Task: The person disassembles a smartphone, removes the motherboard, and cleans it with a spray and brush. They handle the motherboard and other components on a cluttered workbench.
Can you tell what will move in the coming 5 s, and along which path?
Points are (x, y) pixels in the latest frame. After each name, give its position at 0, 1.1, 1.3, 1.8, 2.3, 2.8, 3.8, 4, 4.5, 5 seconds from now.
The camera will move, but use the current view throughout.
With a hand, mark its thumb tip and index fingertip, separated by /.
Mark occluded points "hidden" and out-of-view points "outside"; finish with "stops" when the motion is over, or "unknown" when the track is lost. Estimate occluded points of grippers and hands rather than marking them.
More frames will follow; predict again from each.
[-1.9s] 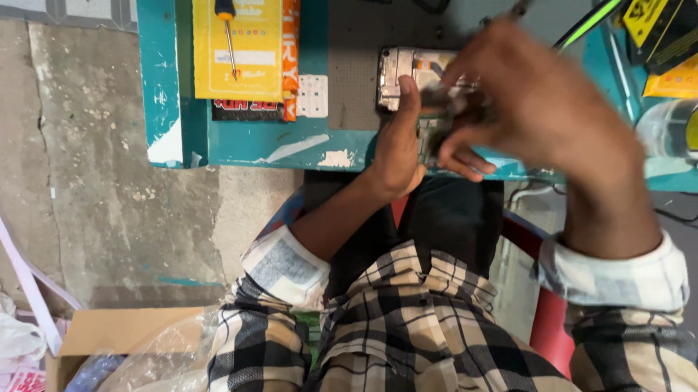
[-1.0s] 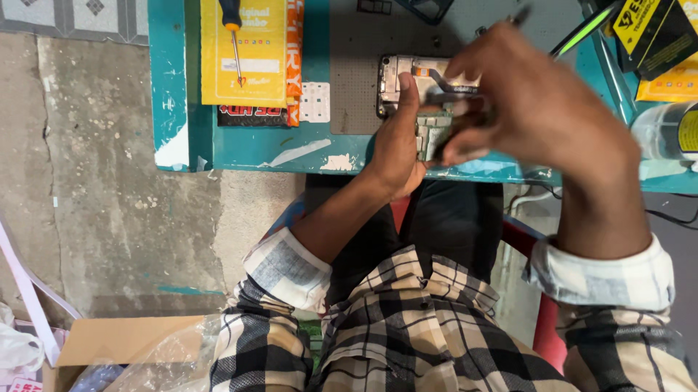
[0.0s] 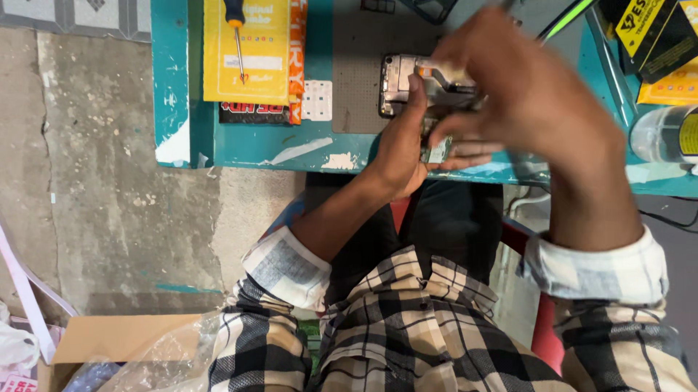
green phone motherboard: (438, 139) (437, 137) (439, 138) (438, 138) (439, 138) (452, 141) (528, 171) (525, 172) (523, 180) (522, 184)
black and green toothbrush: (558, 24) (560, 44) (576, 33) (575, 42) (603, 55) (554, 201) (655, 188) (652, 186) (657, 184) (659, 180)
left hand: (414, 85)/(475, 99) (406, 88)/(473, 116) (408, 83)/(479, 101) (408, 85)/(472, 106) (407, 83)/(481, 116) (413, 95)/(486, 135) (493, 233)/(521, 153) (499, 225)/(523, 151) (502, 223)/(525, 153) (504, 221)/(531, 157)
right hand: (439, 146)/(437, 67) (451, 136)/(450, 62) (449, 128)/(456, 52) (443, 123)/(465, 50) (461, 123)/(496, 60) (487, 184)/(511, 161) (542, 202)/(540, 200) (538, 200)/(537, 198) (527, 211)/(532, 207) (532, 211)/(532, 212)

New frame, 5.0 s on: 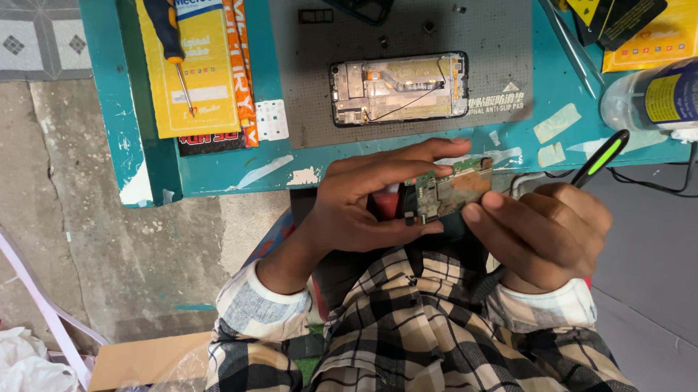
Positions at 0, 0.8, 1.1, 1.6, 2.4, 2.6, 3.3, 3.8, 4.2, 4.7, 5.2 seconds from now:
green phone motherboard: (453, 191) (480, 136) (480, 155) (469, 156) (416, 102) (423, 118) (425, 126) (427, 127) (415, 126) (413, 111) (410, 106)
black and green toothbrush: (589, 170) (496, 199) (501, 214) (492, 214) (497, 160) (530, 134) (594, 116) (596, 72) (554, 68) (559, 66) (543, 66)
left hand: (439, 231)/(443, 168) (418, 180)/(420, 154) (421, 191)/(425, 171) (418, 197)/(424, 177) (398, 133)/(415, 129) (402, 134)/(422, 128) (406, 130)/(423, 133) (401, 129)/(420, 136) (401, 129)/(419, 136) (388, 125)/(408, 123) (387, 123)/(409, 117)
right hand: (474, 212)/(470, 216) (493, 171)/(487, 184) (493, 189)/(487, 203) (485, 192)/(476, 202) (476, 171)/(495, 101) (480, 149)/(485, 100) (447, 135)/(448, 120) (445, 128)/(443, 120) (429, 139)/(430, 124) (427, 119)/(429, 100) (417, 108)/(426, 87)

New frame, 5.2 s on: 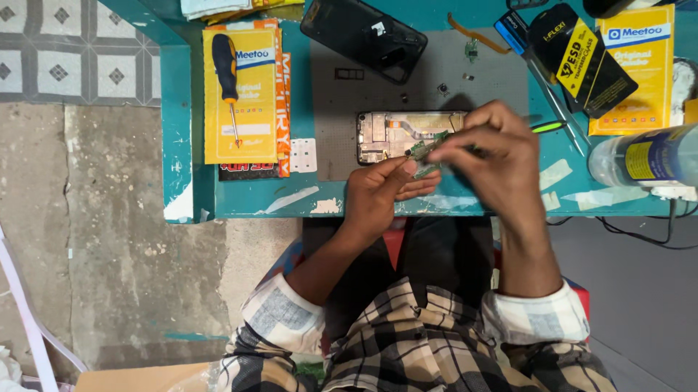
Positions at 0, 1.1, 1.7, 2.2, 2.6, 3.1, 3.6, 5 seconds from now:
black and green toothbrush: (540, 128) (538, 129) (532, 123) (564, 132) (530, 139) (532, 133) (527, 140) (533, 154)
right hand: (436, 154)/(444, 138) (433, 145)/(446, 132) (430, 141)/(442, 128) (453, 146)/(471, 133) (431, 164)/(445, 149) (421, 167)/(432, 153) (420, 170)/(434, 154) (489, 147)/(503, 137)

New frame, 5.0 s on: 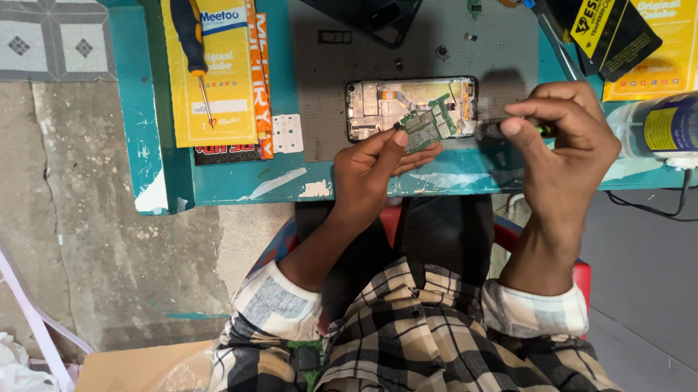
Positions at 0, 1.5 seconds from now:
green phone motherboard: (426, 124) (407, 148)
black and green toothbrush: (549, 128) (524, 118)
left hand: (401, 136)/(423, 132) (406, 134)/(417, 145)
right hand: (498, 121)/(513, 109) (418, 161)/(426, 153)

